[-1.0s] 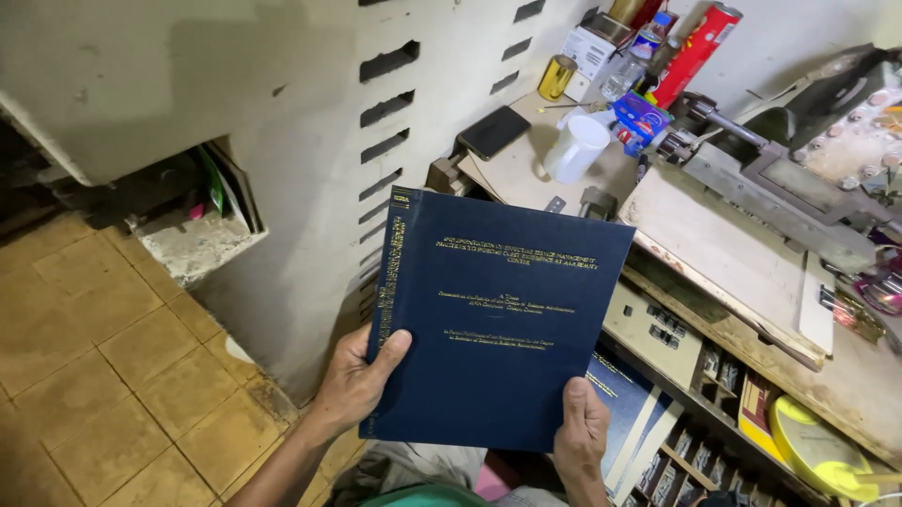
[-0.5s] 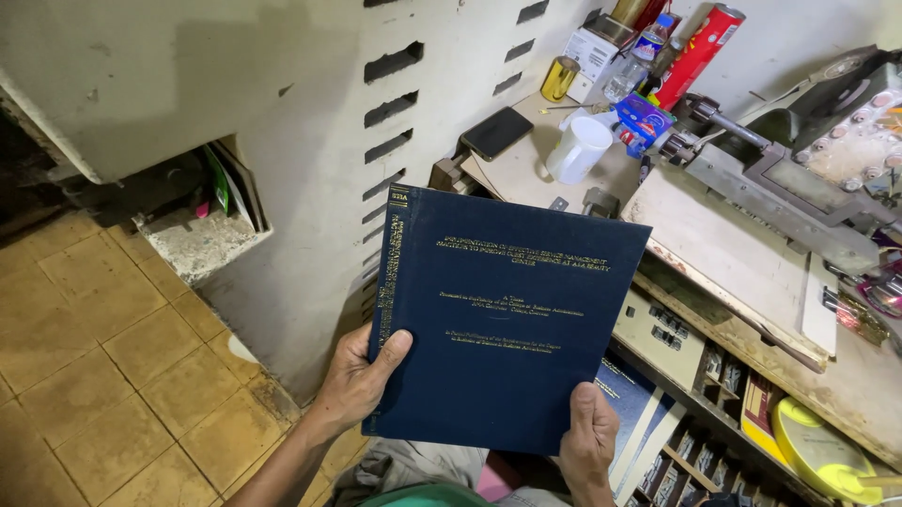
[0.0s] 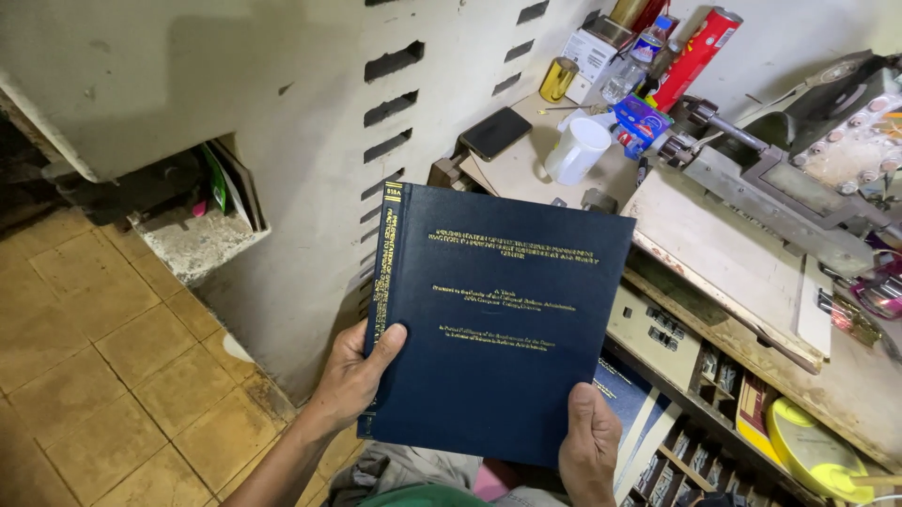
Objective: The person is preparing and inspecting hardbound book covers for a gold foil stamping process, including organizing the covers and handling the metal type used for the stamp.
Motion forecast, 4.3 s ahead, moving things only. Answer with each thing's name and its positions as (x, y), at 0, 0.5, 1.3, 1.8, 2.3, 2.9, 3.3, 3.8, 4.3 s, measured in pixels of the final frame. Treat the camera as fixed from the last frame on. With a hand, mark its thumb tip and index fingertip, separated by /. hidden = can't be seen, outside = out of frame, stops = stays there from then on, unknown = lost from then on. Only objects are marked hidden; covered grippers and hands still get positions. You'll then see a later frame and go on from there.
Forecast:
navy hardbound book cover with gold lettering: (493, 324) (601, 257) (673, 278) (674, 284) (673, 289) (669, 288) (667, 290) (666, 292) (660, 295)
left hand: (400, 332)/(421, 328) (483, 263)/(499, 265) (553, 257)/(565, 264) (559, 260)/(554, 281) (557, 262)/(568, 271) (553, 261)/(573, 255) (553, 260)/(574, 254) (558, 260)/(577, 253) (565, 261)/(580, 269)
right hand: (584, 391)/(579, 432) (658, 346)/(647, 313) (728, 374)/(699, 376) (737, 380)/(721, 347) (735, 382)/(711, 358) (738, 390)/(715, 362) (742, 395)/(724, 361) (743, 397)/(707, 377) (749, 399)/(712, 367)

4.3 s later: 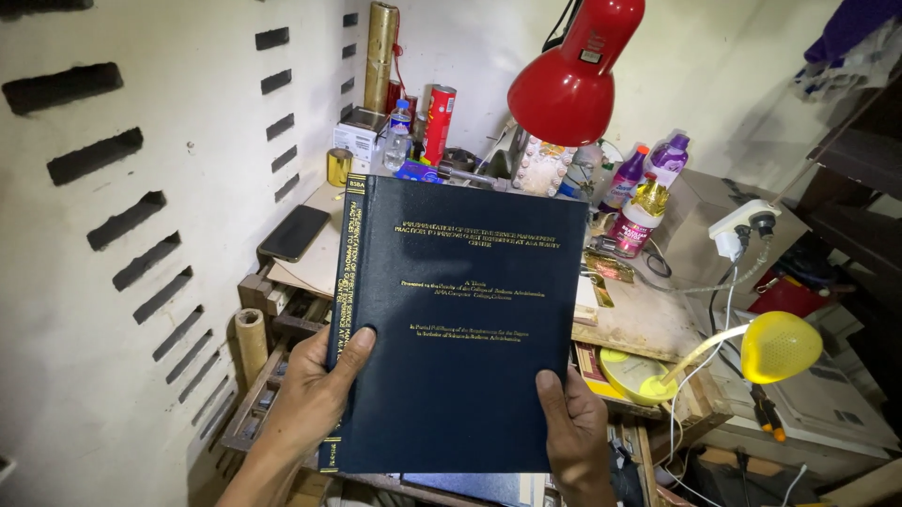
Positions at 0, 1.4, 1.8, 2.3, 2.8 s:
navy hardbound book cover with gold lettering: (457, 324) (462, 337) (447, 377) (422, 439) (420, 443)
left hand: (368, 333)/(390, 332) (369, 334)/(391, 322) (366, 380)/(384, 373) (337, 454)/(354, 442) (336, 459)/(353, 440)
right hand: (547, 372)/(522, 359) (542, 389)/(551, 429) (528, 423)/(531, 440) (492, 481)/outside (492, 484)/outside

